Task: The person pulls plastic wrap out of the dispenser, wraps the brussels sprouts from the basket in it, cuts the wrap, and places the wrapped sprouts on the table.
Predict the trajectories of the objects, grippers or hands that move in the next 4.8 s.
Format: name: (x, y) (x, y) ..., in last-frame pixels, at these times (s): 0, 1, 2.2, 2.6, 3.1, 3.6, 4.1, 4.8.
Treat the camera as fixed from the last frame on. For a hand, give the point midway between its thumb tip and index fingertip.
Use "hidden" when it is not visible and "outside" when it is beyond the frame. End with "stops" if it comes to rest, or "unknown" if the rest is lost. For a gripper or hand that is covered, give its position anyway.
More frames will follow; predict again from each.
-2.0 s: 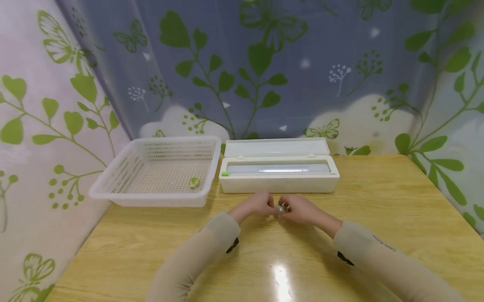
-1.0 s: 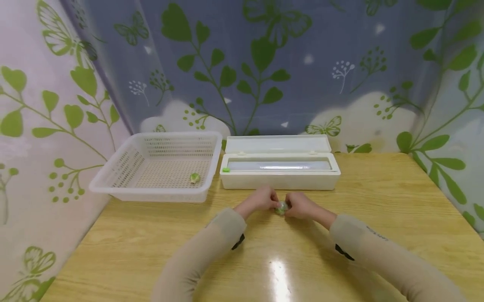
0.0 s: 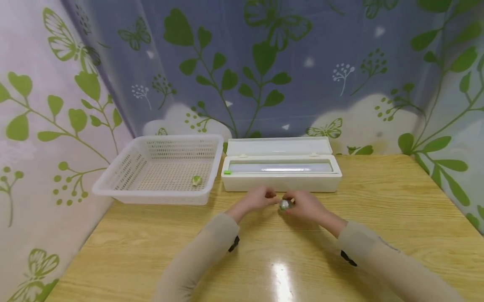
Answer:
plastic-wrapped brussels sprout: (285, 205) (324, 194) (352, 191) stops
left hand: (276, 198) (255, 193) (254, 197) (255, 198) (255, 194) (255, 191) (253, 176) (252, 178)
right hand: (281, 203) (317, 192) (347, 187) (347, 186) (344, 180) (332, 183) (323, 174) (318, 174)

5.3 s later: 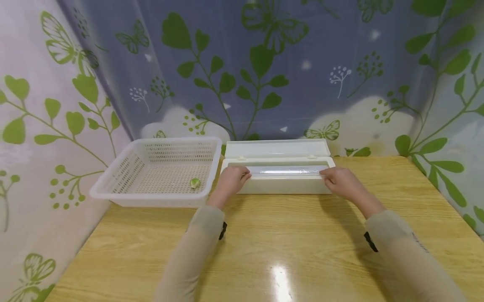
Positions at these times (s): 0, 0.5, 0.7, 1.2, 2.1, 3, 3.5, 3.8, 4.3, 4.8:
clear plastic wrap sheet: (285, 172) (285, 170) (284, 169) (286, 167) (286, 161) (288, 155) (289, 157) (290, 165) (291, 187) (283, 211)
left hand: (250, 173) (246, 169) (245, 169) (246, 166) (243, 153) (239, 139) (240, 140) (238, 157) (248, 212) (239, 233)
right hand: (318, 174) (318, 169) (318, 167) (320, 163) (328, 151) (344, 136) (349, 142) (350, 160) (351, 185) (334, 228)

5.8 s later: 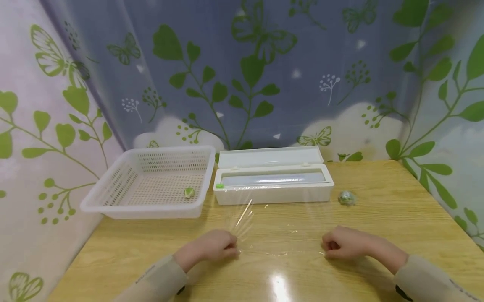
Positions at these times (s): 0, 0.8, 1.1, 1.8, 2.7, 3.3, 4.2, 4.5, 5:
left hand: (235, 247) (231, 246) (231, 245) (230, 245) (227, 226) (210, 184) (192, 185) (194, 188) (198, 195)
right hand: (324, 247) (319, 242) (316, 241) (318, 239) stops

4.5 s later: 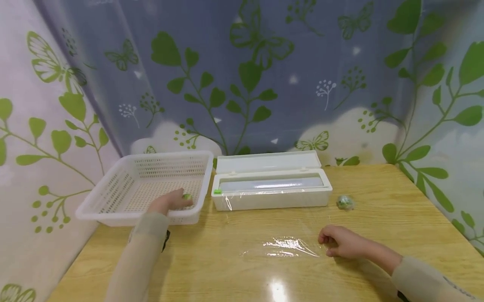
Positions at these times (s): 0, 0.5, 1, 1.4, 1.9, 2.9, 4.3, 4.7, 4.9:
green brussels sprout: (187, 197) (189, 201) (191, 205) (191, 205) (191, 194) (223, 178) (272, 231) stops
left hand: (191, 193) (195, 200) (191, 204) (194, 202) (194, 193) (225, 177) (270, 226) stops

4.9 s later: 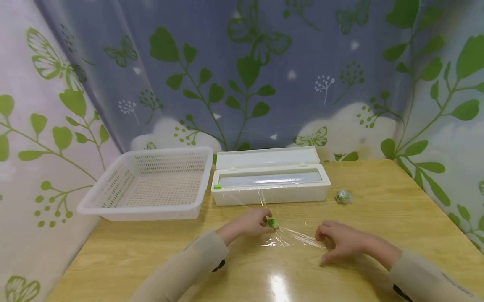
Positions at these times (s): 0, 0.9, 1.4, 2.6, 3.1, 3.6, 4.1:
clear plastic wrap sheet: (282, 224) (280, 221) (279, 216) (279, 214) stops
left hand: (271, 220) (241, 251) (237, 241) (239, 233) (236, 210) (232, 209) (232, 215)
right hand: (316, 244) (318, 231) (317, 214) (317, 212) (313, 208) stops

